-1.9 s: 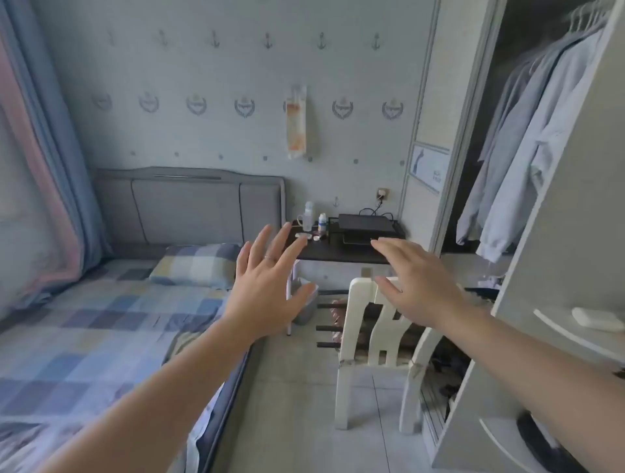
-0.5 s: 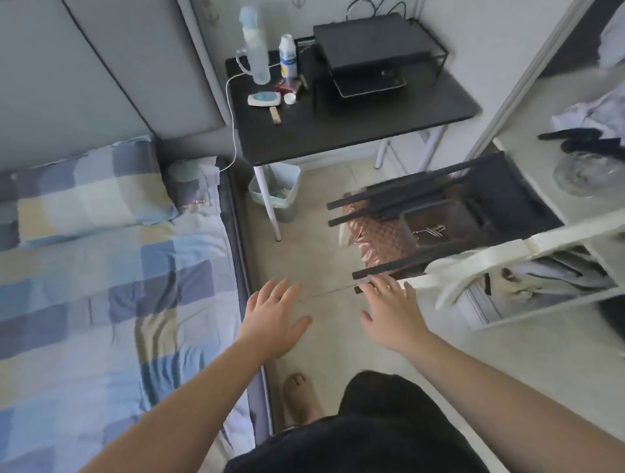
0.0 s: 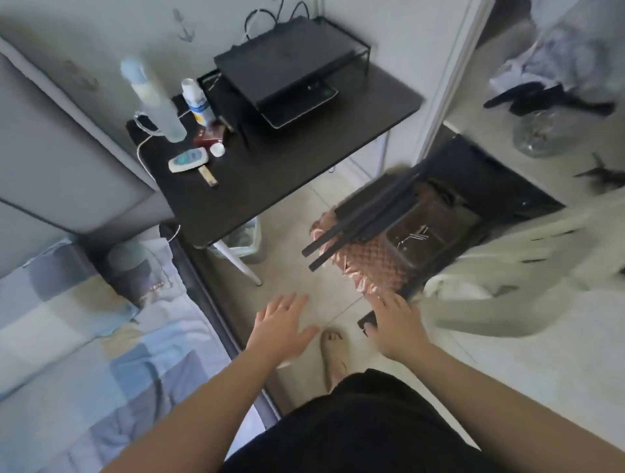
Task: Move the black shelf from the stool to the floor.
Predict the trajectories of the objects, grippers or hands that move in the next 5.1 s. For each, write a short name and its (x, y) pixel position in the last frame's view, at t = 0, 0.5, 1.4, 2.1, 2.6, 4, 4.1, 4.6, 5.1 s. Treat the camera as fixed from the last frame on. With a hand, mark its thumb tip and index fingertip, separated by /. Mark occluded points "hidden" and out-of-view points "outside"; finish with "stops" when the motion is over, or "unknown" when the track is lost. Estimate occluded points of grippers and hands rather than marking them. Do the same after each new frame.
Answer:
black shelf frame with four poles: (483, 185) (483, 185) (472, 180) (501, 156) (508, 147) hidden hidden outside outside
left hand: (316, 322)/(304, 290) (318, 259)/(314, 241) (349, 240)/(337, 239) (348, 214)/(339, 221) (341, 190)/(324, 194) outside outside outside outside
right hand: (367, 320)/(367, 294) (373, 304)/(395, 288) (381, 271)/(381, 278) (383, 258)/(384, 264) (368, 220)/(362, 227) outside outside outside outside

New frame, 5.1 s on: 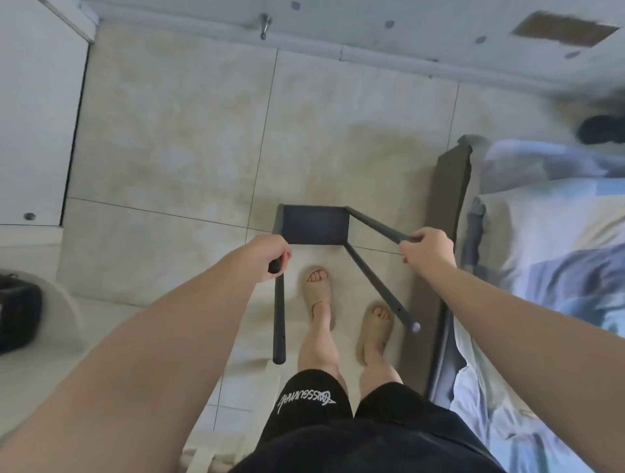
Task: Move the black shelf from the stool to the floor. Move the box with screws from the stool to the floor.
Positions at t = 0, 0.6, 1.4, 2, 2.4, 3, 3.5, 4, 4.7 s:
left hand: (286, 256)/(288, 253) (267, 198)/(264, 190) (358, 344)/(310, 293) outside outside outside outside outside outside
right hand: (405, 242)/(406, 242) (388, 193)/(388, 178) (403, 325)/(392, 271) outside outside outside outside outside outside

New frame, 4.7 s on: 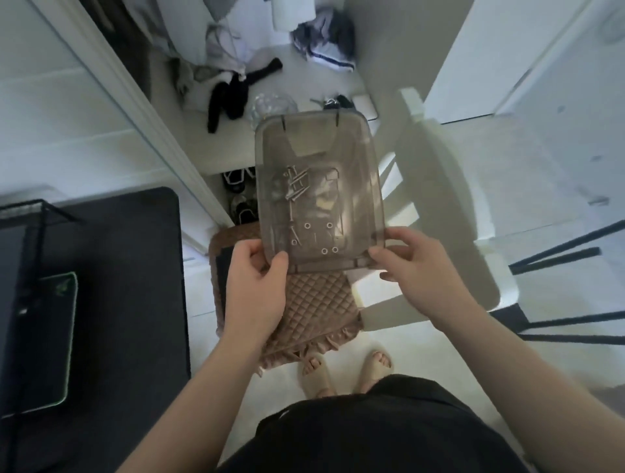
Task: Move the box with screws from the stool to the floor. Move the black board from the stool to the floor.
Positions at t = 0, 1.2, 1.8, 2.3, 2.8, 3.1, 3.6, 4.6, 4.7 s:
translucent plastic box with screws: (319, 191) outside (615, 402) (506, 362) (485, 350) (485, 355) stops
left hand: (283, 250)/(274, 242) outside (589, 347)/(596, 345) (481, 340)/(485, 343) (468, 337)/(468, 334) (478, 348)/(479, 338) (585, 363)/(566, 331) (486, 281)/(467, 234) (421, 286)/(399, 240)
right hand: (369, 249)/(370, 237) outside outside (532, 388)/(528, 386) (499, 369)/(499, 368) (509, 378)/(517, 382) (611, 388)/(614, 383) (568, 320)/(554, 266) (503, 316)/(482, 266)

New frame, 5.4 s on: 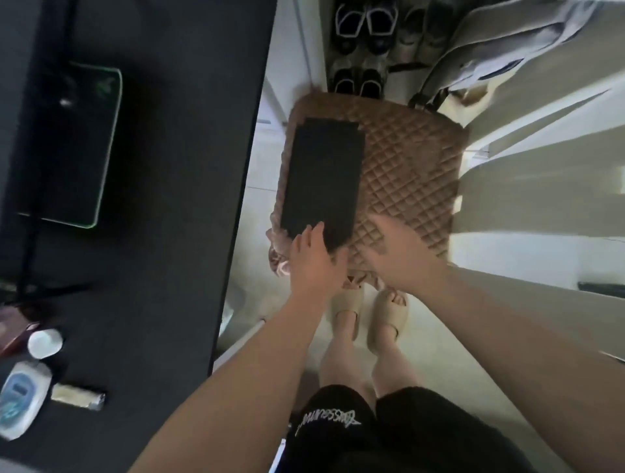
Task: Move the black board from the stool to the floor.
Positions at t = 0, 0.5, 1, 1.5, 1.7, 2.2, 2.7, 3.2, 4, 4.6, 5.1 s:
black board with notched corners: (323, 180) (324, 178) (345, 206) (391, 211) (464, 120) hidden hidden outside (541, 278) (548, 285) outside
left hand: (341, 245)/(318, 220) (310, 217)/(281, 203) (324, 227)/(313, 240) (351, 244)/(340, 249) (399, 202)/(366, 191) unknown
right hand: (361, 245)/(366, 212) (333, 236)/(339, 217) (371, 237)/(375, 243) (436, 273)/(431, 268) (522, 247)/(525, 221) unknown

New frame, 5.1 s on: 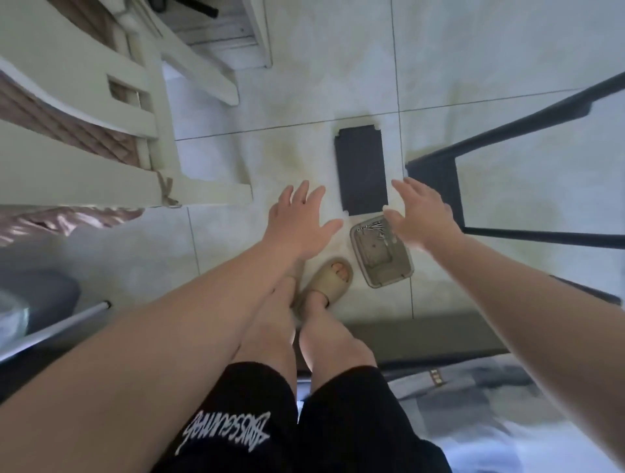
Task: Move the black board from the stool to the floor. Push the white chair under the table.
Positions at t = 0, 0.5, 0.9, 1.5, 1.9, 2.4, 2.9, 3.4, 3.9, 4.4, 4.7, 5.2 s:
white chair with brown quilted cushion: (103, 132) (103, 132) (103, 132) (103, 132) (84, 72) (121, 94) (137, 105) (101, 115) (20, 157) outside outside outside
left hand: (337, 218)/(318, 184) (285, 143)/(214, 11) unknown
right hand: (387, 208)/(394, 178) (386, 212)/(391, 89) unknown

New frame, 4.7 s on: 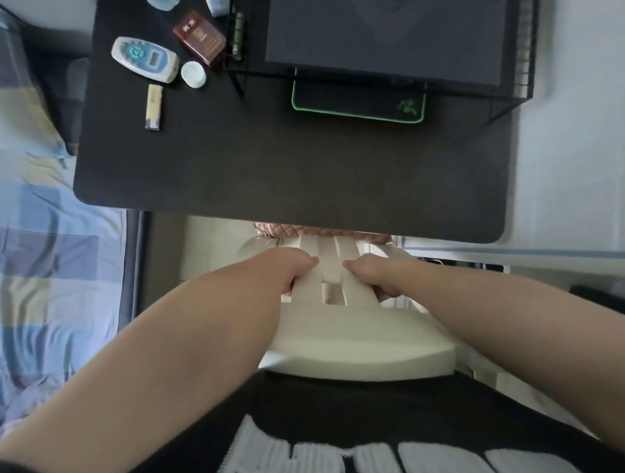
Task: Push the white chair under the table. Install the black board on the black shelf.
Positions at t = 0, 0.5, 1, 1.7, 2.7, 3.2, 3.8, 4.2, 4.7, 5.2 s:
white chair with brown quilted cushion: (332, 278) (337, 276) (335, 257) (335, 257) (335, 257) (335, 257) (335, 257) hidden hidden hidden
left hand: (316, 258)/(313, 273) (324, 248)/(320, 262) (322, 262)/(296, 265) (287, 193)/(291, 165) outside (341, 391)/(370, 389) outside outside outside outside
right hand: (347, 262)/(347, 280) (355, 250)/(350, 268) (372, 258)/(379, 264) (340, 205)/(366, 146) outside (346, 414)/(369, 423) outside outside outside outside

